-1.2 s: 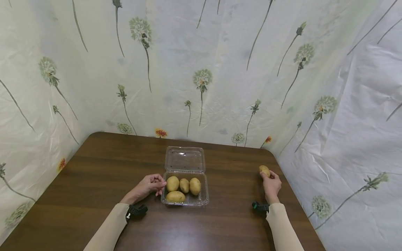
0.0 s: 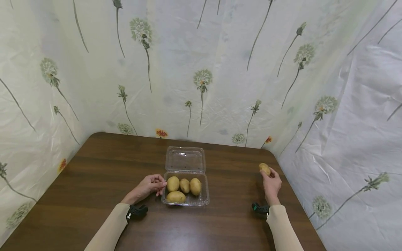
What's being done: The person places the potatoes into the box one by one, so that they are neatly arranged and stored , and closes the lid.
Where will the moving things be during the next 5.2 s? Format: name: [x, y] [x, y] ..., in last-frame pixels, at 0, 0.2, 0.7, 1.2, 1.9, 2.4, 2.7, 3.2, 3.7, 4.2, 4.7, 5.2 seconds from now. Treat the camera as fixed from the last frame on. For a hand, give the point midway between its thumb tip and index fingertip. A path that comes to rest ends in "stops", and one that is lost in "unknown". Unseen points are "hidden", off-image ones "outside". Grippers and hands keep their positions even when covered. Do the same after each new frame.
yellow potato: [264, 169] [263, 168] [257, 167] [247, 164] [236, 165] [224, 168] [217, 172] [208, 177] [201, 183] [198, 187] [196, 191] [195, 194]
right hand: [270, 167] [269, 166] [263, 164] [253, 162] [242, 163] [231, 166] [224, 169] [215, 174] [208, 180] [205, 184] [203, 189] [202, 190]

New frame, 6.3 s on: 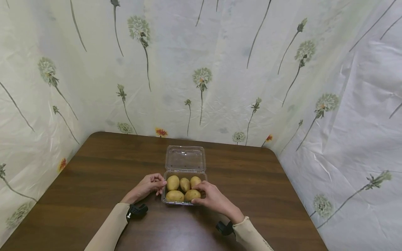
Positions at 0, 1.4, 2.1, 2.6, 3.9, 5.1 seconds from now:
left hand: [174, 181] [174, 182] [174, 182] [174, 181] [174, 155] [174, 155]
right hand: [200, 192] [201, 192] [202, 192] [203, 190] [222, 155] [219, 159]

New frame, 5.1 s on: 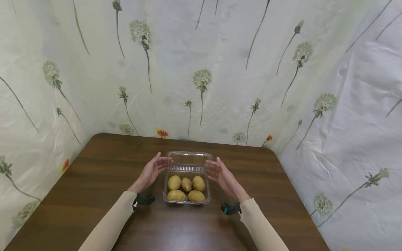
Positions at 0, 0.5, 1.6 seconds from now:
clear plastic box with hinged lid: [188, 176] [187, 184] [186, 187]
left hand: [175, 155] [178, 169] [175, 189]
right hand: [220, 159] [217, 172] [216, 191]

